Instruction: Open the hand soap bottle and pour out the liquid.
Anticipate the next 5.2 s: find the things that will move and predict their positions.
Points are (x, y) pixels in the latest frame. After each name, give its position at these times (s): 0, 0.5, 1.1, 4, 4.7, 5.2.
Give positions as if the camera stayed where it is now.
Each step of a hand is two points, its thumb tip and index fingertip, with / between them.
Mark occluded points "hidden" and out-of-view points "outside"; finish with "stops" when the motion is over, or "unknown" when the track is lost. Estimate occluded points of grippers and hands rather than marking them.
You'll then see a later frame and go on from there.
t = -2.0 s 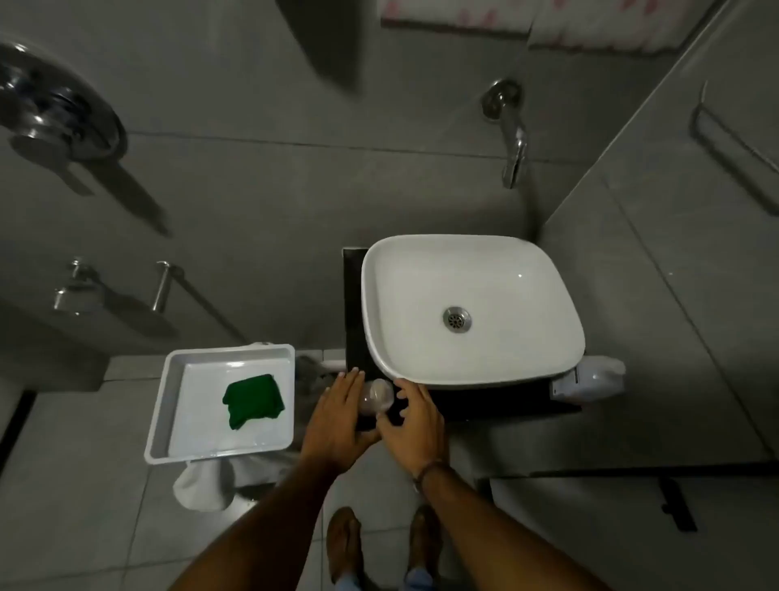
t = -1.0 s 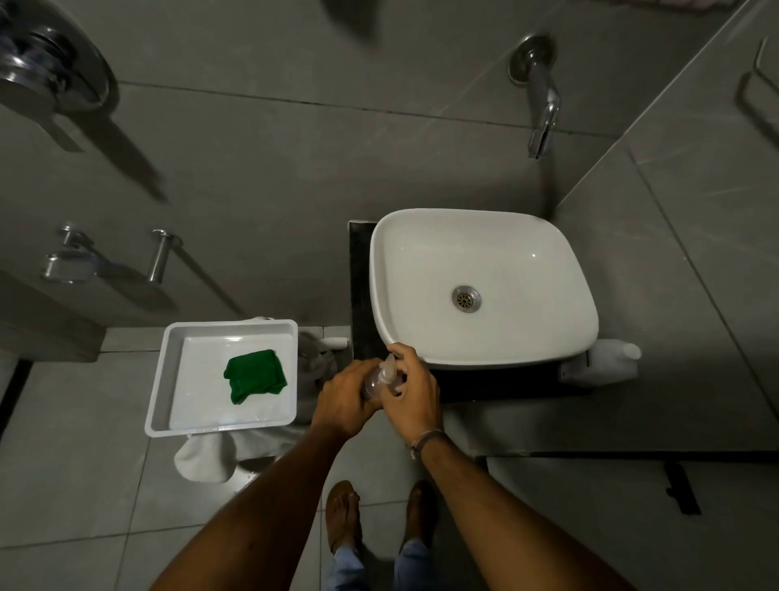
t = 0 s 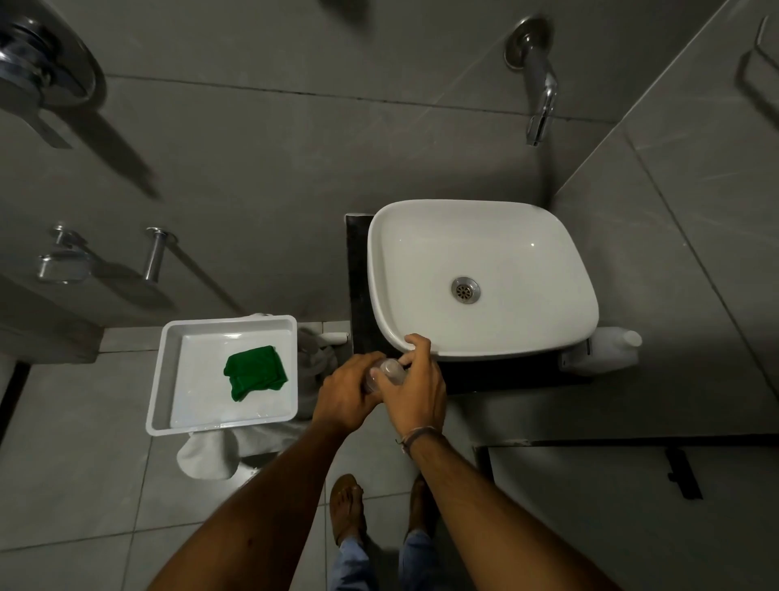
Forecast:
soap pump top with tube: (392, 369) (389, 365) (391, 366) (453, 372) stops
left hand: (391, 381)/(384, 355) (391, 383)/(381, 354) (389, 382)/(381, 354) (425, 388)/(391, 330) (622, 374)/(603, 317) (633, 363)/(615, 322)
right hand: (373, 371)/(402, 340) (379, 378)/(411, 341) (380, 372)/(413, 340) (457, 382)/(456, 384) (642, 370)/(651, 370) (631, 337)/(643, 328)

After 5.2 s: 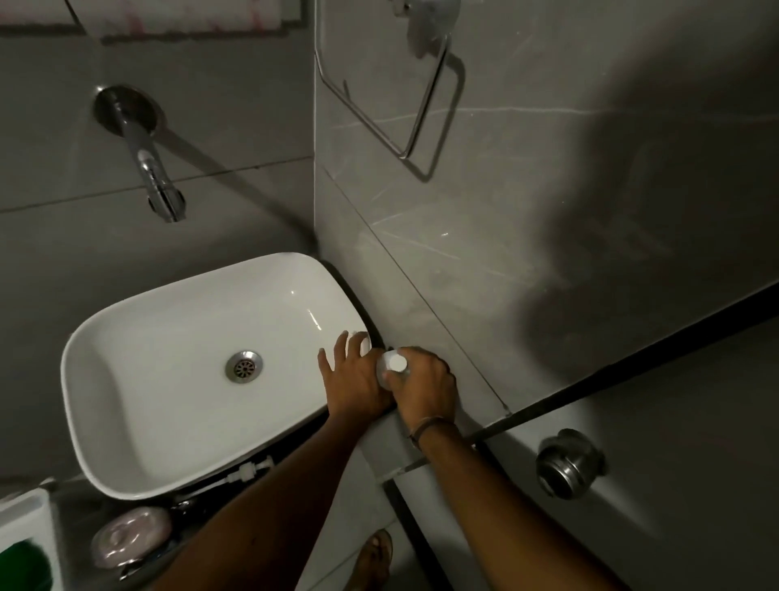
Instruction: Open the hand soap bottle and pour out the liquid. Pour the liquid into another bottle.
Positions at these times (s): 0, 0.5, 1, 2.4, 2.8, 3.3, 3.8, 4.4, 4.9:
white plastic refill bottle: (389, 370) (385, 375) (344, 398) (320, 383) (316, 407) (283, 441) (273, 457) (240, 481) (193, 502)
small white screw cap: (397, 362) (399, 361) (344, 397) (329, 367) (388, 391) (349, 415) (327, 430) (323, 432) (309, 440)
left hand: (405, 384)/(383, 346) (401, 398)/(379, 354) (358, 447)/(327, 383) (339, 418)/(301, 359) (336, 440)/(308, 385) (312, 468)/(280, 417) (295, 477)/(259, 432) (256, 509)/(215, 461) (191, 547)/(144, 498)
right hand: (386, 364)/(398, 348) (392, 377)/(372, 348) (297, 449)/(309, 368) (306, 389)/(306, 351) (375, 405)/(380, 390) (356, 418)/(347, 414) (324, 434)/(324, 427) (325, 444)/(325, 422) outside/(211, 485)

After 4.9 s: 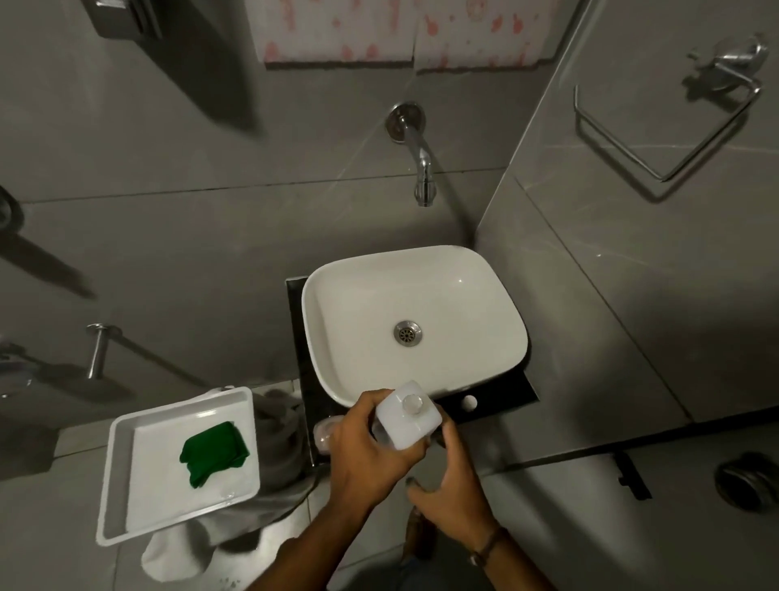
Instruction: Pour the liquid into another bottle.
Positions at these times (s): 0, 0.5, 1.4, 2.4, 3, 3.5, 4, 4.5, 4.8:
small clear bottle of pink soap: (326, 435) (326, 435) (256, 375) (123, 265) (133, 261) (141, 261) (141, 263) stops
white plastic refill bottle: (407, 417) (409, 425) (331, 311) (176, 114) (176, 104) (179, 94) (196, 86) (190, 76) (189, 74)
left hand: (428, 441)/(403, 397) (336, 433)/(313, 385) (269, 407)/(243, 350) (107, 316)/(66, 207) (118, 301)/(76, 205) (125, 299)/(82, 202) (120, 305)/(86, 208) (117, 311)/(84, 210) (117, 312)/(83, 210)
right hand: (405, 484)/(426, 407) (376, 444)/(412, 406) (295, 344)/(346, 265) (202, 166)/(101, 19) (199, 145)/(91, 16) (203, 138)/(93, 12) (222, 143)/(117, 6) (217, 133)/outside (221, 130)/outside

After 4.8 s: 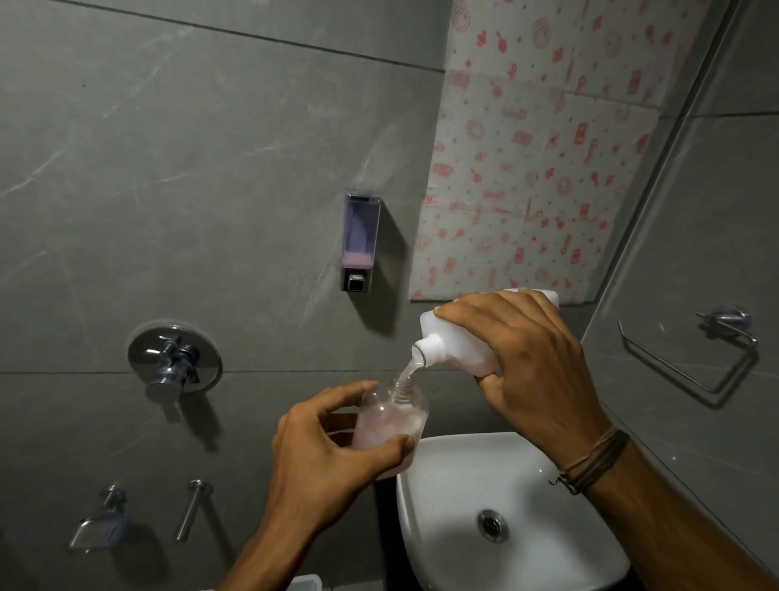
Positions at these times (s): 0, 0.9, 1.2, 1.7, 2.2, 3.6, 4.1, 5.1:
small clear bottle of pink soap: (391, 425) (391, 426) (391, 426) (394, 426) (394, 425) (395, 429) (400, 437) outside
white plastic refill bottle: (471, 339) (476, 333) (477, 332) (480, 330) (482, 328) (487, 327) (471, 369) outside
left hand: (409, 450)/(381, 390) (409, 449)/(383, 392) (410, 451)/(384, 393) (413, 454)/(387, 393) (411, 451)/(389, 392) (413, 459)/(390, 396) (418, 468)/(396, 403) outside/(510, 585)
right hand: (473, 359)/(448, 311) (478, 355)/(454, 306) (481, 353)/(454, 305) (479, 357)/(460, 302) (484, 354)/(460, 298) (489, 359)/(465, 301) (469, 391)/(455, 331) outside

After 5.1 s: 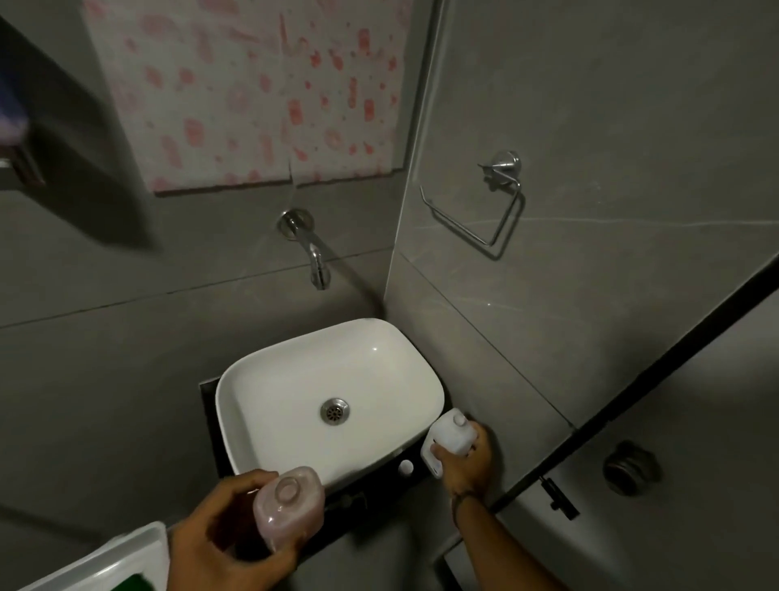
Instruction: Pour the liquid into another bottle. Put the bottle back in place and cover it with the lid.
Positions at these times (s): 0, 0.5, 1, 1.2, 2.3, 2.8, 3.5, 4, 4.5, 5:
small clear bottle of pink soap: (288, 507) (334, 464) (314, 477) (280, 506) outside outside outside outside outside outside
soap pump top with tube: (349, 501) (349, 501) (349, 501) (349, 501) (339, 515) (220, 435) (94, 527) (83, 563) (65, 558) (63, 567)
white plastic refill bottle: (448, 441) (458, 424) (456, 427) stops
left hand: (294, 566)/(288, 494) (350, 514)/(336, 455) (325, 521)/(313, 463) (293, 550)/(274, 488) outside/(117, 582) outside/(98, 560) outside/(77, 556) outside/(69, 572) outside/(52, 574) outside/(47, 565)
right hand: (429, 452)/(457, 429) (439, 430)/(471, 412) (434, 456)/(466, 433) (408, 488)/(431, 474) (329, 506)/(333, 514) (189, 461)/(200, 426) (55, 580)/(61, 525) outside/(78, 567) outside/(71, 499) outside/(63, 492)

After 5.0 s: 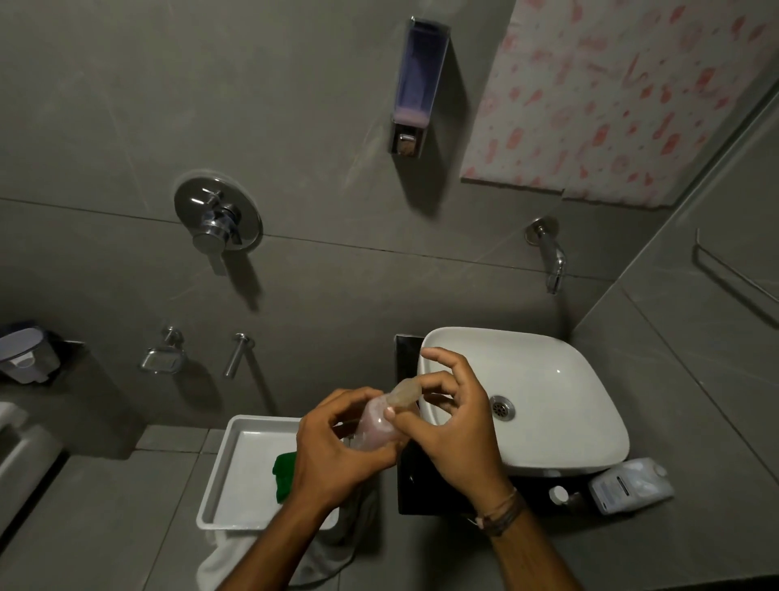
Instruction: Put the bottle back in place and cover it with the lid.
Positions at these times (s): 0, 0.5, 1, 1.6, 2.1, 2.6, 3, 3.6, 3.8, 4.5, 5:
small clear bottle of pink soap: (381, 425) (391, 424) (387, 428) (384, 420) (383, 421) (389, 429) (384, 426) (393, 434) (397, 439) (407, 446) (413, 441)
soap pump top with tube: (402, 397) (408, 392) (405, 391) (403, 385) (401, 386) (408, 393) (411, 388) (425, 401) (429, 409) (436, 415) (439, 414)
left hand: (400, 440)/(380, 393) (403, 443)/(388, 391) (400, 446)/(386, 396) (398, 440)/(380, 393) (396, 444)/(380, 392) (405, 449)/(386, 397) (396, 446)/(382, 397) (409, 452)/(390, 401) (407, 460)/(395, 406) (414, 466)/(405, 412) (426, 461)/(421, 409)
right hand: (389, 410)/(421, 351) (407, 400)/(417, 350) (393, 411)/(416, 348) (394, 413)/(412, 349) (397, 405)/(413, 349) (393, 418)/(411, 352) (382, 418)/(422, 367) (383, 418)/(433, 373) (400, 428)/(419, 366) (411, 428)/(422, 383) (412, 424)/(421, 397)

